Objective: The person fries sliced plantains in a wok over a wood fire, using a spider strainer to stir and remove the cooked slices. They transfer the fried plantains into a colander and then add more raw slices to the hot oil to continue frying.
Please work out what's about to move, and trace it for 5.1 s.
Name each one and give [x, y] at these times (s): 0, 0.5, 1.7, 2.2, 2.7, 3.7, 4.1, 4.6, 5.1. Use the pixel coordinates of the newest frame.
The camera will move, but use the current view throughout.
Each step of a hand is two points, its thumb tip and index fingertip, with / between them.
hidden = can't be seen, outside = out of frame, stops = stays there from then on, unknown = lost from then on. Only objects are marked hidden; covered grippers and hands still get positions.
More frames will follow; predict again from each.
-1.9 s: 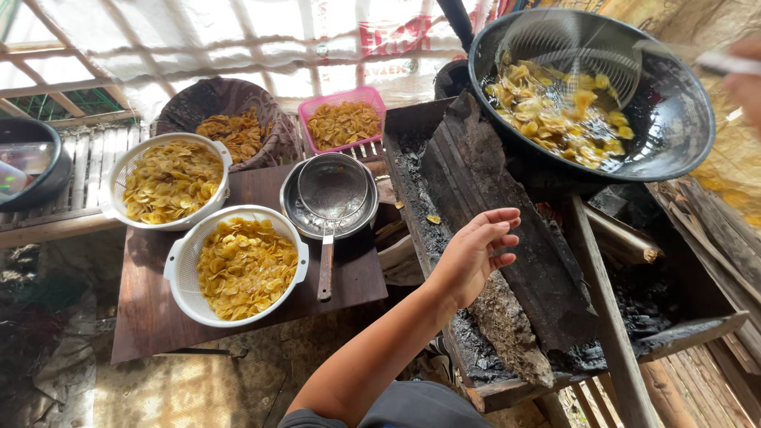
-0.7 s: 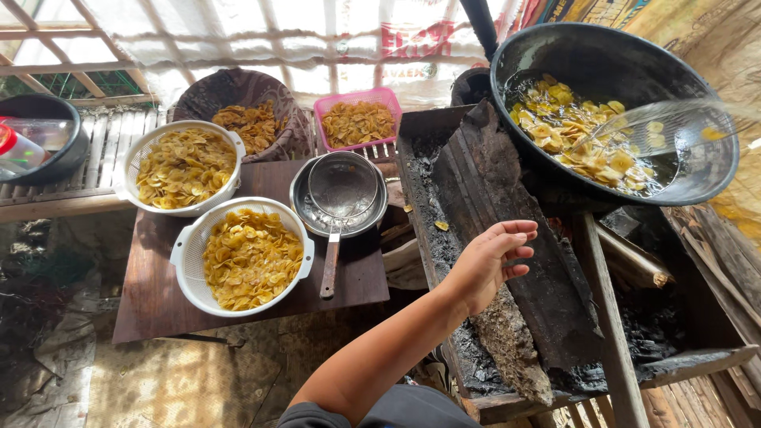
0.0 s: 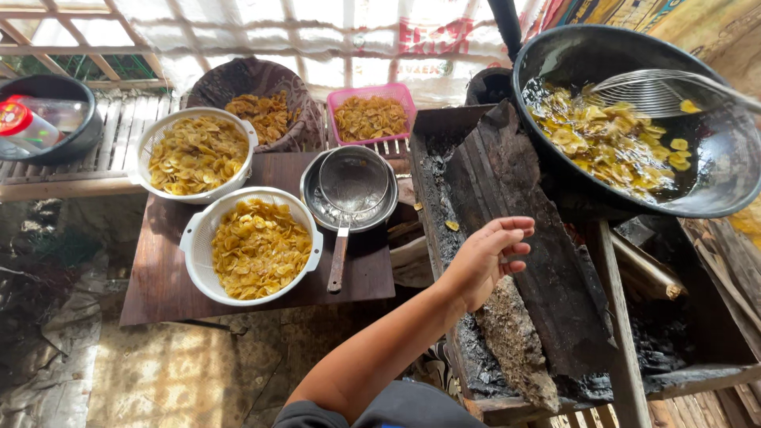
wire spider strainer: [666, 93] [665, 125] [651, 73] [662, 91] [673, 108] [706, 137] [625, 108] [607, 67] [582, 76]
left hand: [519, 231]/[531, 223] [537, 232]/[551, 224] [525, 233]/[538, 224] [512, 234]/[523, 226] [535, 242]/[548, 235] [553, 257]/[565, 246] [563, 265]/[572, 252] [554, 258]/[563, 247] [551, 257]/[561, 248]
right hand: [722, 85]/[717, 73] [720, 92]/[719, 82] [705, 70]/[710, 68] unknown

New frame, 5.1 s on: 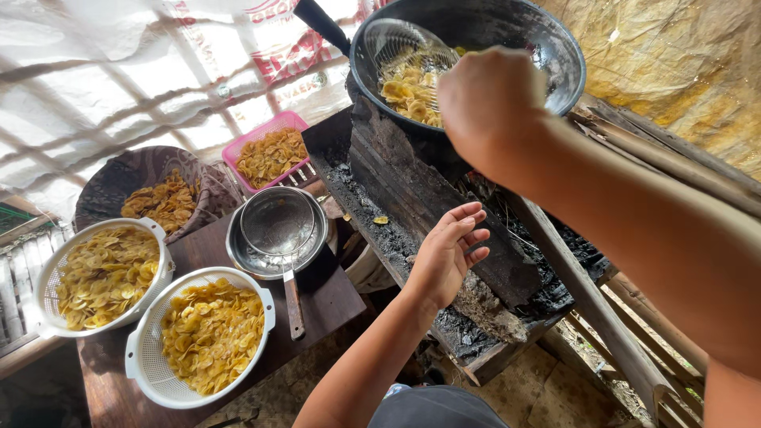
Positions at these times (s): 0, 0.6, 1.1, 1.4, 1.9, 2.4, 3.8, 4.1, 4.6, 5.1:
wire spider strainer: [407, 62] [427, 27] [513, 49] [507, 81] [504, 88] [497, 33] [456, 40] [512, 70] [478, 84] [487, 83]
long split bamboo stick: [583, 291] [583, 291] [583, 291] [583, 291] [583, 291] [583, 291] [583, 291] [583, 291] [583, 291] [562, 287]
left hand: [469, 219]/[476, 206] [455, 220]/[465, 205] [483, 214]/[493, 201] [493, 221]/[503, 207] [494, 223]/[506, 209] [481, 223]/[490, 211] [468, 216]/[478, 202] [510, 196]/[523, 181] [497, 120]/[508, 127] [491, 118]/[505, 126]
right hand: [479, 107]/[487, 112] [485, 50]/[479, 38] [624, 72]/[606, 48] [570, 98]/[577, 108] [615, 49]/[621, 60] [569, 37]/[575, 56] [519, 55]/[513, 56] [604, 101]/[592, 92] [549, 203]/[562, 191] [512, 255]/[528, 222]

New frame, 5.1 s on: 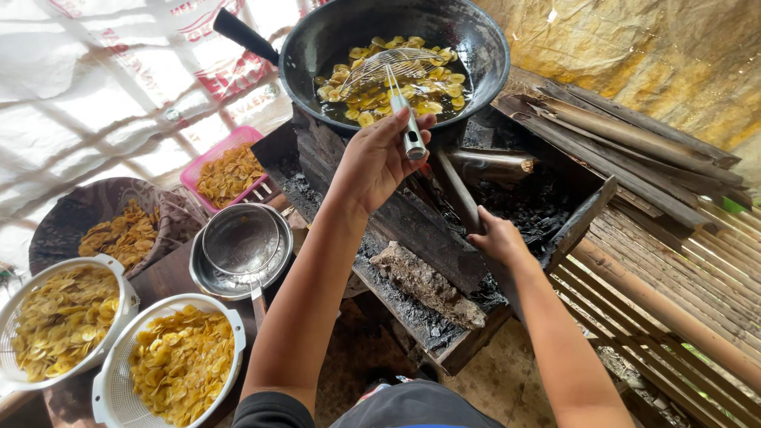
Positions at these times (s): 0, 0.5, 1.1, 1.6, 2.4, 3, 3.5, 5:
wire spider strainer: [391, 74] [391, 69] [397, 59] [406, 61] stops
long split bamboo stick: [499, 264] [499, 257] [499, 257] [499, 257] [481, 192] [474, 194] [554, 241] [541, 227]
left hand: [399, 108]/[419, 114] [408, 106]/[425, 113] [409, 108]/[427, 110] [418, 108]/[434, 109] [418, 109]/[434, 109] [421, 105]/[436, 105] [425, 106]/[439, 106] [418, 112]/[432, 110]
right hand: [469, 238]/[481, 204] [501, 188]/[516, 152] [502, 175]/[502, 150] [468, 224]/[483, 197] [478, 218]/[485, 187] [474, 227]/[478, 191] [484, 220]/[489, 187] [443, 200]/[453, 202]

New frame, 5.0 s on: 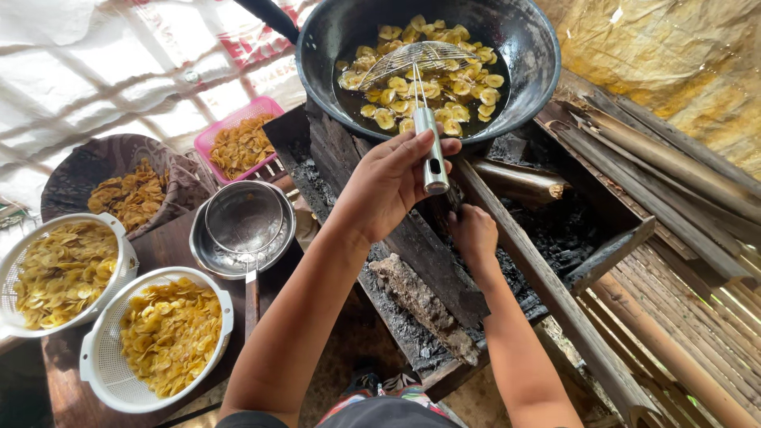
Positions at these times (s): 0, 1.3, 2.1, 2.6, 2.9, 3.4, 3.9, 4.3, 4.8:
wire spider strainer: [415, 69] [420, 63] [394, 67] [395, 71] [402, 65] [364, 1] [415, 35] [420, 18] outside
mesh sieve with dark handle: [246, 235] [246, 235] [246, 235] [246, 235] [246, 235] [246, 235] [242, 242] [237, 242] [230, 238]
long split bamboo stick: [549, 288] [534, 286] [503, 299] [493, 298] stops
small charred firewood stick: [452, 204] [431, 209] [431, 209] [431, 209] hidden hidden hidden hidden hidden
left hand: [423, 134]/[442, 129] [426, 123]/[445, 121] [401, 113]/[428, 120] [405, 122]/[429, 127] [427, 116]/[449, 123] [295, 219]/[310, 198] [263, 311]/[239, 311] [264, 307]/[252, 315] [257, 300]/[258, 305]
right hand: [451, 214]/[462, 217] [540, 250]/[543, 255] [482, 262]/[502, 233] [489, 237]/[513, 212] [445, 130]/[468, 101] [429, 35]/[444, 26] [522, 76]/[565, 92] [506, 48]/[525, 70] [489, 14]/[500, 18]

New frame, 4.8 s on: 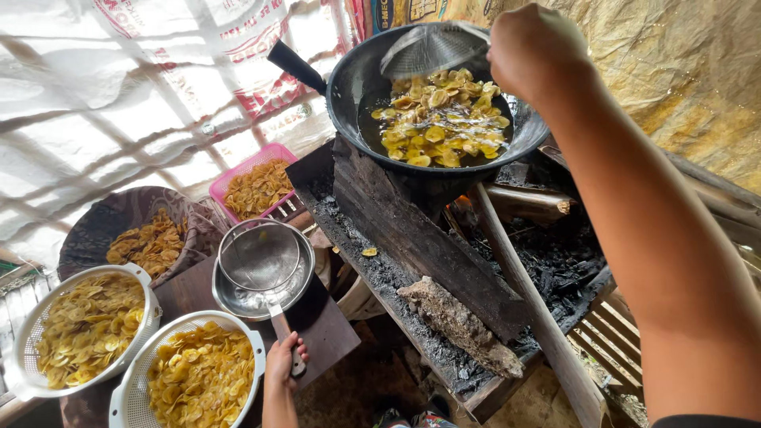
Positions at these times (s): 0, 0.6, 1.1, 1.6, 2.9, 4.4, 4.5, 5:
wire spider strainer: [438, 48] [451, 32] [505, 47] [456, 83] [428, 56] [475, 81] [473, 77] [502, 55]
mesh sieve with dark handle: [263, 271] [235, 132] [352, 54] [350, 50] [331, 38] [360, 50] stops
left hand: [294, 330]/[294, 335] [239, 312]/[250, 289] [315, 169]/[325, 166] [318, 159]/[328, 156] [302, 152]/[312, 150] [327, 156]/[342, 153] stops
right hand: [511, 59]/[521, 62] [518, 54]/[544, 61] [564, 80]/[576, 90] [495, 117]/[497, 127] [516, 98]/[506, 64] [541, 119]/[531, 95] [540, 119]/[537, 98] [561, 97]/[580, 107]

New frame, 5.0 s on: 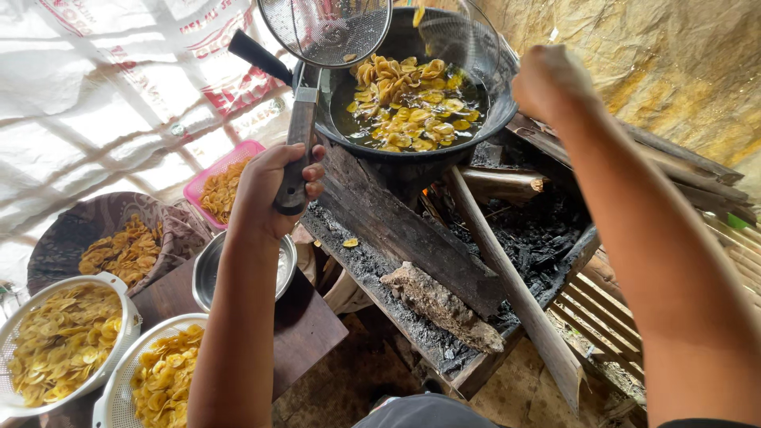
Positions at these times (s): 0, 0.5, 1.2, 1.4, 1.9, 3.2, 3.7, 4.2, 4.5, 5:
wire spider strainer: [464, 42] [404, 50] [473, 108] [460, 102] [456, 34] [453, 28] [434, 52] [395, 37] [409, 60] [482, 91]
mesh sieve with dark handle: [320, 38] [315, 36] [328, 39] [333, 43] [310, 39] [301, 56] [297, 52] [299, 51] [297, 53] [320, 48]
left hand: [295, 148]/[311, 142] [291, 149]/[305, 143] [301, 145]/[315, 139] [303, 148]/[319, 142] [294, 151]/[305, 144] [286, 163]/[293, 159] [286, 160]/[293, 157] [284, 164]/[293, 157] [284, 160]/[292, 157] [296, 154]/[307, 150]
right hand: [523, 81]/[541, 90] [470, 77]/[472, 78] [611, 129]/[603, 112] [557, 113]/[545, 107] [554, 65]/[550, 49] [542, 65]/[550, 65] [508, 60]/[517, 75] [446, 69]/[435, 48] [507, 81]/[477, 65] [611, 117]/[594, 86]

